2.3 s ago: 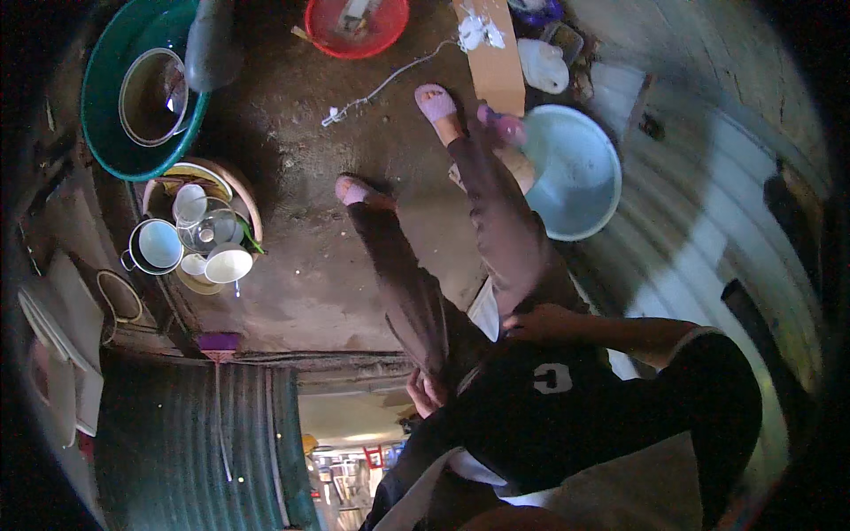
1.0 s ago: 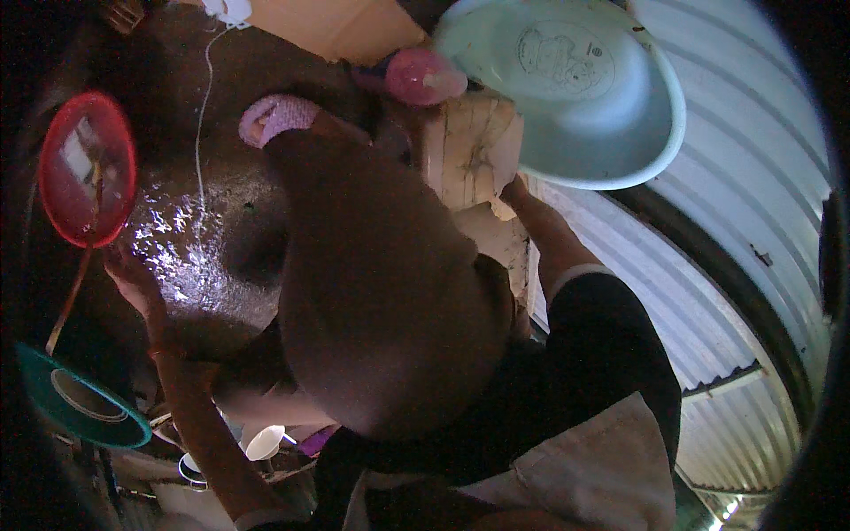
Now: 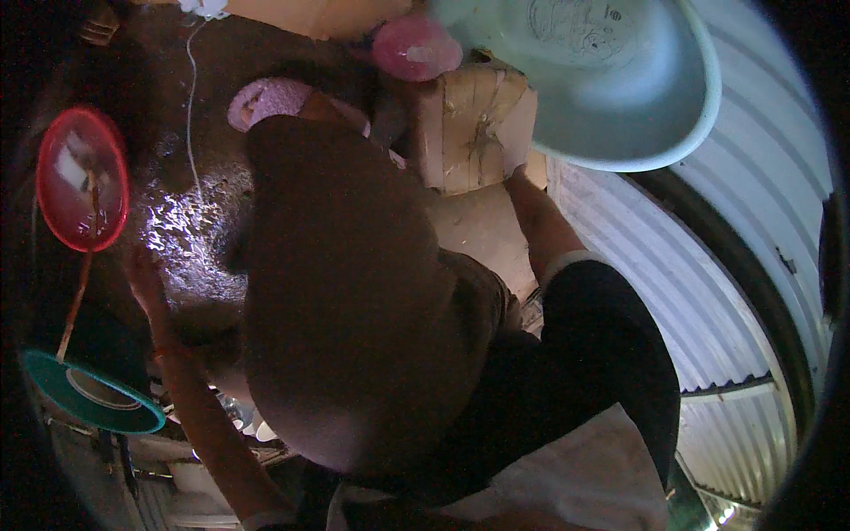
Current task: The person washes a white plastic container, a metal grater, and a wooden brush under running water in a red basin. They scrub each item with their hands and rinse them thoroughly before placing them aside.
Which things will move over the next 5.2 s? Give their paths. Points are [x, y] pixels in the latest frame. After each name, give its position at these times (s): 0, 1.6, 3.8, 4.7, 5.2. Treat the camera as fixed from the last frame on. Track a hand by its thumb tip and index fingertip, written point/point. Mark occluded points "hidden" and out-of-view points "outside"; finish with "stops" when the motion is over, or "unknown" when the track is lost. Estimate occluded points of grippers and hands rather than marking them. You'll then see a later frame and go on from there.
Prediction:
brown cardboard sheet: [319, 15] outside [37, 313] stops
left hand: [142, 251]/[140, 244] [199, 333]/[192, 321] outside outside unknown

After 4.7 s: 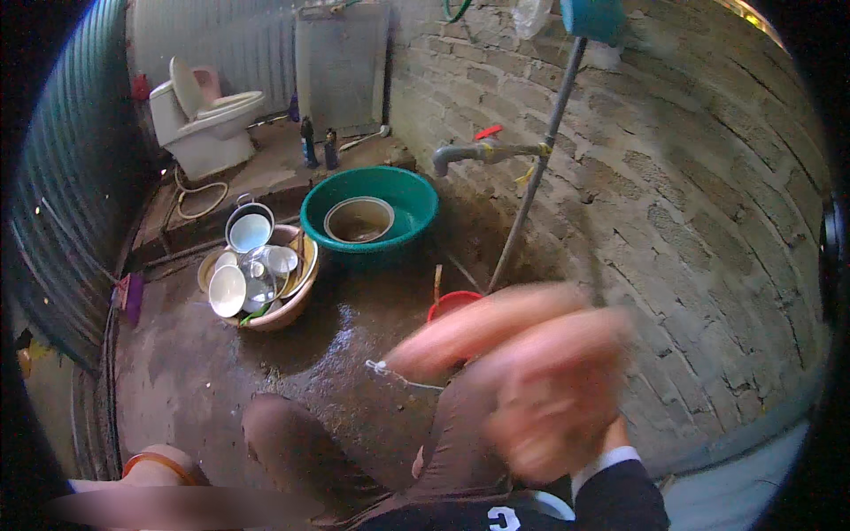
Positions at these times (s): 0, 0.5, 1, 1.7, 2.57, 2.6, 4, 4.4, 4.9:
red plastic basin: [452, 305] [452, 305] [452, 305] [452, 305] [452, 305] [452, 305] [463, 337] [419, 337] [418, 326]
brown cardboard sheet: [516, 351] [516, 351] [516, 351] [544, 371] [535, 398] [536, 397] [526, 363] stops
right hand: [538, 419]/[532, 361] [774, 328]/[781, 294] [728, 326]/[738, 307] [539, 383]/[539, 376] [519, 428]/[522, 425] [516, 433]/[519, 432] [489, 359]/[505, 344] [460, 338]/[463, 317] [491, 173]/[488, 158]

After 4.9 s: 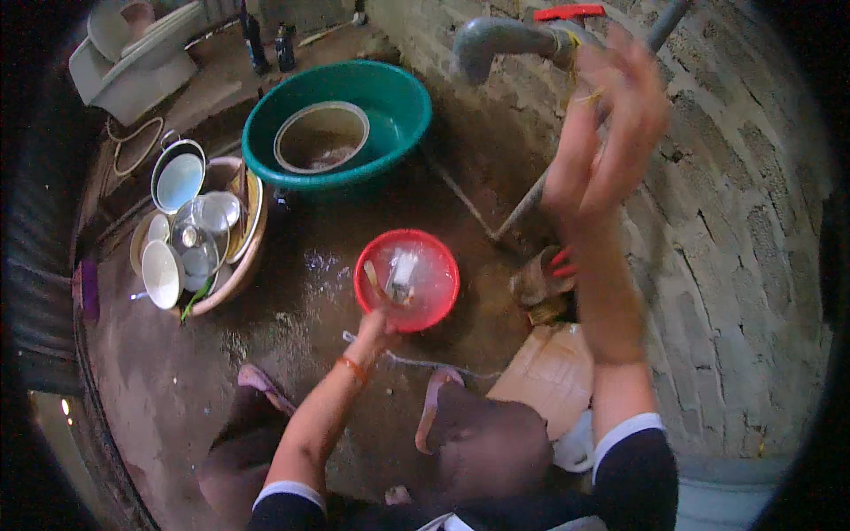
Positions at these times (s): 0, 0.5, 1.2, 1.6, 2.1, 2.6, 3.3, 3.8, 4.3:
white plastic container with orange tube: [401, 271] [401, 271] [401, 271] [401, 271] [401, 271] [404, 276] [403, 288] [405, 288] [409, 278]
left hand: [390, 301]/[395, 302] [419, 314]/[416, 318] [427, 215]/[434, 220] [421, 225]/[424, 221] [411, 215]/[423, 224] [415, 297]/[400, 294] [394, 310]/[393, 310] [393, 278]/[404, 256] [377, 273]/[346, 251]
right hand: [582, 102]/[587, 71] [523, 2]/[558, 12] [529, 3]/[539, 18] [529, 2]/[541, 16] [415, 221]/[413, 227] [412, 261]/[422, 257] [414, 275]/[430, 262] [410, 306]/[421, 294] [408, 297]/[425, 301]

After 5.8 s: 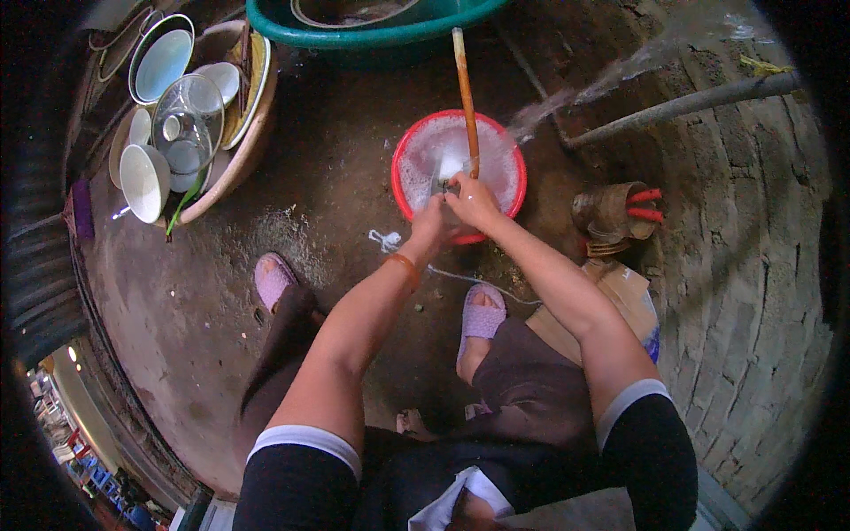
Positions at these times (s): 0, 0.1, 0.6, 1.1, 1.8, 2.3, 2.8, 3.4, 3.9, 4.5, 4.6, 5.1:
white plastic container with orange tube: [452, 169] [450, 166] [453, 169] [454, 168] [461, 169] [461, 174] [467, 166] [467, 161] [467, 161] [466, 152] [468, 148] [460, 163]
small metal grater plate: [442, 187] [441, 184] [442, 187] [443, 187] [452, 184] [451, 189] [454, 191] [537, 200] hidden hidden hidden hidden
left hand: [439, 194]/[446, 198] [435, 191]/[445, 198] [428, 189]/[446, 199] [430, 191]/[447, 197] [446, 199]/[458, 205] [449, 196]/[456, 206] [450, 196]/[453, 207] [447, 225]/[443, 222] [455, 226]/[450, 220] [465, 161]/[462, 171] [464, 164]/[461, 172] [448, 154]/[462, 161]
right hand: [446, 196]/[456, 188] [445, 194]/[456, 185] [445, 190]/[458, 189] [448, 193]/[458, 187] [461, 188]/[466, 195] [460, 191]/[465, 196] [463, 188]/[474, 189] [532, 206]/[538, 203] [501, 184]/[510, 166] [482, 137]/[486, 145] [488, 128]/[487, 135] [492, 153]/[492, 150]

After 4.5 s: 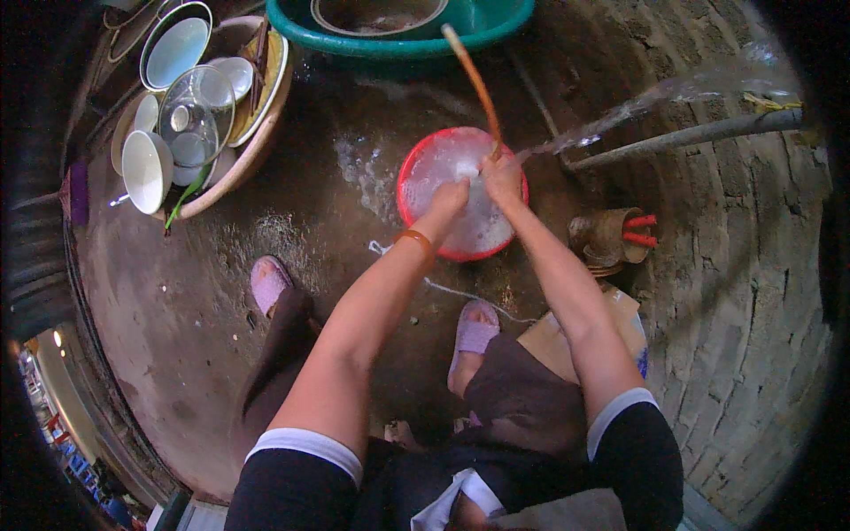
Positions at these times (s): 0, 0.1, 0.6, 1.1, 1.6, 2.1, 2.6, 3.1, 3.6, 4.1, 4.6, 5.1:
white plastic container with orange tube: [469, 170] [471, 166] [464, 180] [471, 156] [480, 162] [481, 163] [487, 163] [484, 165] [486, 167] [493, 172] stops
left hand: [467, 179]/[463, 188] [466, 181]/[462, 188] [452, 171]/[465, 178] [488, 165]/[456, 156] [497, 176]/[465, 165] [497, 177]/[463, 163] [495, 180]/[469, 161] [494, 182]/[469, 167] [476, 166]/[473, 159] [487, 168]/[489, 159] [485, 167]/[480, 163] [490, 159]/[495, 158]
right hand: [485, 156]/[488, 164] [492, 147]/[490, 154] [495, 173]/[495, 170] [495, 154]/[472, 160] [501, 164]/[482, 167] [503, 165]/[480, 166] [504, 169]/[481, 169] [502, 170]/[481, 170] [502, 171]/[484, 169] [510, 164]/[484, 173] stops

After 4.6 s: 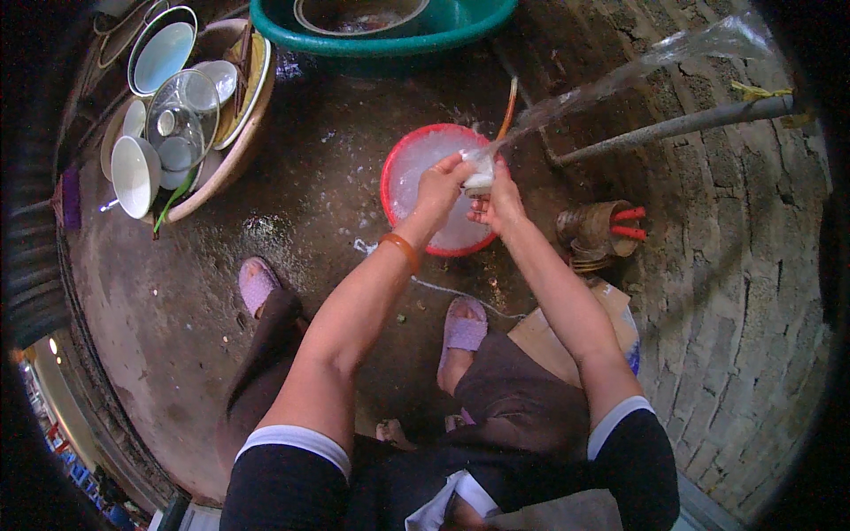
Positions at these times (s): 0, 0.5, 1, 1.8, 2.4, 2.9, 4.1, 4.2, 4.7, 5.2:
left hand: [469, 163]/[464, 159] [473, 155]/[479, 154] [448, 156]/[454, 157] [448, 163]/[453, 157] [441, 162]/[449, 162] [468, 151]/[469, 156] [470, 155]/[473, 151] [470, 155]/[473, 151] [468, 151]/[468, 156] [464, 150]/[473, 156]

